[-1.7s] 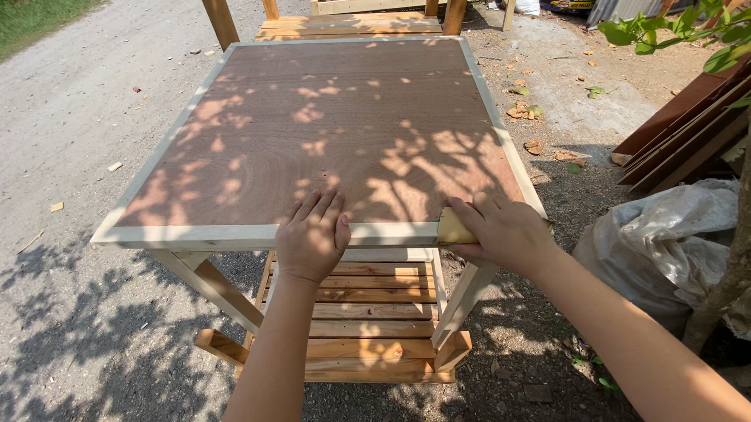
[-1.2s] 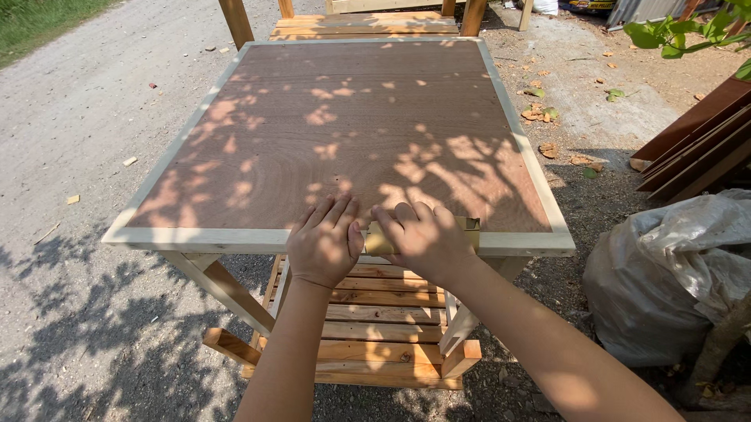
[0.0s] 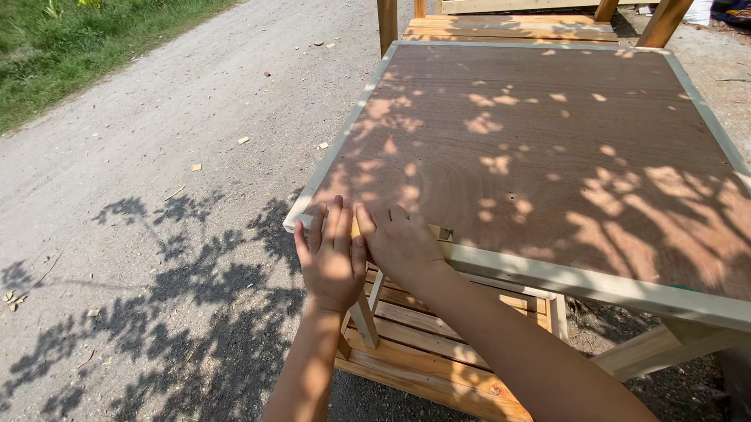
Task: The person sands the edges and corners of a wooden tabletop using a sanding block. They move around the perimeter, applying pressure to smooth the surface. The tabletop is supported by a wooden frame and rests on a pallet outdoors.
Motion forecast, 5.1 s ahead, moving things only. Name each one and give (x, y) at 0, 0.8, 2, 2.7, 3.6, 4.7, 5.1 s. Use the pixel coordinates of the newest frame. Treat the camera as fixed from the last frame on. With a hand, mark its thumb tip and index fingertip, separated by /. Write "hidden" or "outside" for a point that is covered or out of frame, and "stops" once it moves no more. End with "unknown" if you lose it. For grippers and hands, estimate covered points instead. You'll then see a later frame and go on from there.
folded yellow and black sandpaper: (397, 234) (501, 265) outside outside (648, 299) outside (639, 296)
left hand: (356, 234)/(345, 202) (458, 255)/(452, 214) (613, 272)/(601, 247) (610, 270)/(601, 244) (607, 266)/(600, 239) stops
right hand: (366, 241)/(363, 204) (485, 282)/(471, 231) outside outside (619, 318)/(641, 242) outside (600, 318)/(627, 243)

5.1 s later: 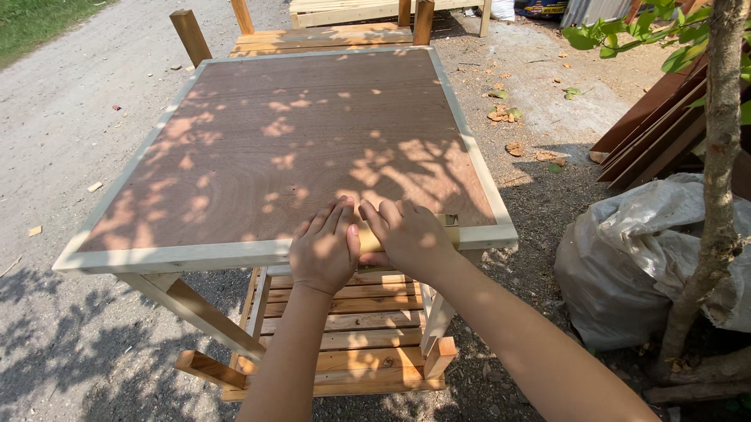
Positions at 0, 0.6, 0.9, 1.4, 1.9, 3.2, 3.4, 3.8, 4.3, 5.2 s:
folded yellow and black sandpaper: (387, 240) (570, 239) (557, 239) (556, 209) (497, 231) (463, 170) (464, 166) (464, 182) (482, 214) (475, 195)
left hand: (351, 224)/(348, 204) (370, 226)/(362, 203) (543, 242)/(512, 201) (580, 259)/(585, 207) (452, 211)/(433, 184) (457, 205)/(437, 176) (454, 205)/(435, 176) (452, 198)/(431, 171) stops
right hand: (367, 265)/(371, 204) (551, 237)/(575, 180) (575, 197)/(549, 204) (576, 205)/(558, 212) (492, 199)/(471, 213) (459, 182)/(467, 155) (458, 179)/(470, 153) (460, 195)/(468, 166) (478, 233)/(484, 195) (468, 192)/(470, 168)

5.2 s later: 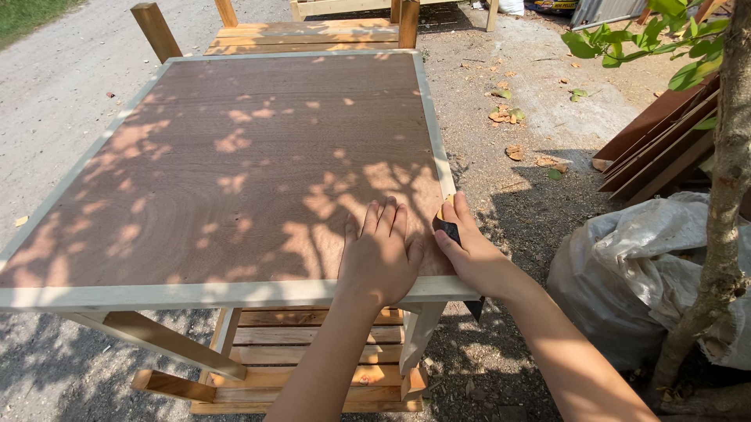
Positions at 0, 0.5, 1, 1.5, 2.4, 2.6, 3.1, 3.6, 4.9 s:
folded yellow and black sandpaper: (451, 237) (458, 271) (432, 177) (429, 217) (424, 190) (420, 184) (428, 220) (437, 256) (455, 193)
left hand: (419, 242)/(397, 206) (418, 242)/(395, 206) (417, 236)/(396, 203) (414, 236)/(392, 203) (411, 238)/(390, 202) (409, 238)/(389, 202) (409, 238)/(387, 203) (405, 238)/(384, 201) (404, 234)/(381, 197)
right hand: (441, 235)/(448, 203) (446, 260)/(455, 223) (418, 176)/(438, 150) (423, 222)/(435, 188) (414, 191)/(429, 161) (411, 189)/(431, 161) (416, 218)/(428, 183) (434, 281)/(440, 234) (449, 185)/(424, 195)

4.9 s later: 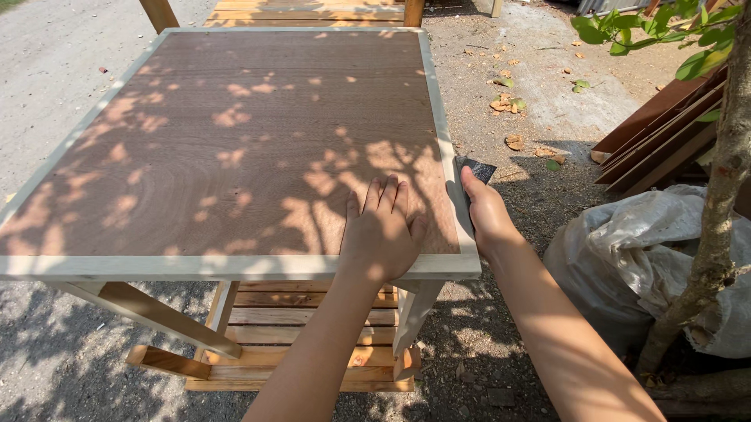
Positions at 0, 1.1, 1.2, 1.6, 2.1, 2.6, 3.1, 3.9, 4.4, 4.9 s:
folded yellow and black sandpaper: (473, 178) (455, 209) (445, 178) (452, 209) (440, 180) (456, 256) (458, 275) (437, 163) (416, 110) (408, 99)
left hand: (422, 218)/(398, 180) (423, 203)/(406, 173) (424, 200)/(408, 169) (416, 200)/(403, 173) (411, 206)/(398, 173) (408, 206)/(394, 178) (409, 209)/(393, 177) (398, 172)/(383, 148) (391, 166)/(376, 143) (355, 166)/(356, 132)
right hand: (468, 170)/(441, 179) (444, 197)/(445, 205) (435, 169)/(429, 184) (442, 208)/(450, 188) (434, 175)/(448, 156) (443, 216)/(456, 195) (440, 241)/(448, 211) (421, 184)/(429, 159) (410, 115)/(419, 101) (398, 96)/(409, 83)

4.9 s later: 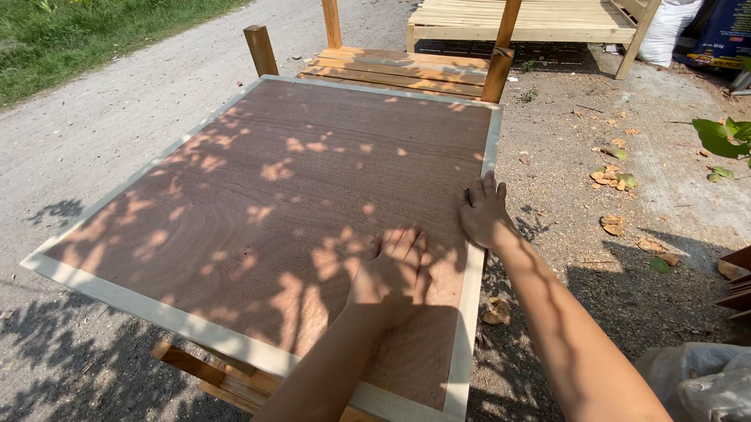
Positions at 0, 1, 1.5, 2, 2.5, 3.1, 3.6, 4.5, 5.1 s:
folded yellow and black sandpaper: (471, 196) hidden hidden (493, 259) (466, 197) (468, 171) (474, 226) (474, 188) (464, 252)
left hand: (389, 260)/(400, 225) (406, 255)/(399, 222) (421, 235)/(419, 201) (427, 219)/(429, 189) (434, 210)/(439, 182) (438, 208)/(440, 177) stops
right hand: (457, 193)/(477, 177) (443, 219)/(466, 201) (447, 199)/(469, 179) (437, 253)/(461, 224) (451, 197)/(477, 179) (456, 169)/(478, 153) (460, 226)/(477, 214) (464, 184)/(485, 173) (441, 269)/(465, 241)

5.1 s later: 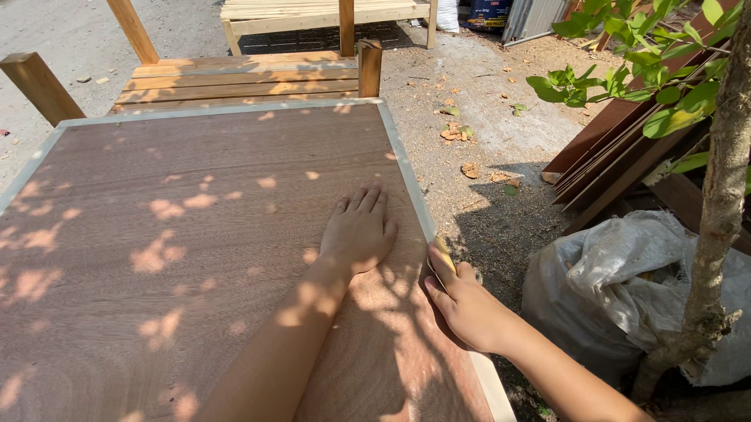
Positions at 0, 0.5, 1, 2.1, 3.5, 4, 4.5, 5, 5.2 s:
folded yellow and black sandpaper: (442, 259) (399, 173) (421, 241) (399, 173) (384, 151) (405, 161) (389, 170) (379, 138) (389, 164)
left hand: (393, 218)/(382, 188) (395, 214)/(383, 182) (391, 215)/(381, 188) (379, 191)/(358, 171) (359, 173)/(335, 158) (341, 174)/(318, 162) (337, 170)/(312, 161) stops
right hand: (431, 285)/(435, 246) (388, 172)/(401, 151) (416, 285)/(408, 241) (373, 158)/(377, 136) (363, 139)/(354, 122) (396, 195)/(363, 172) (378, 194)/(354, 170) (369, 172)/(346, 132) (377, 193)/(353, 168)

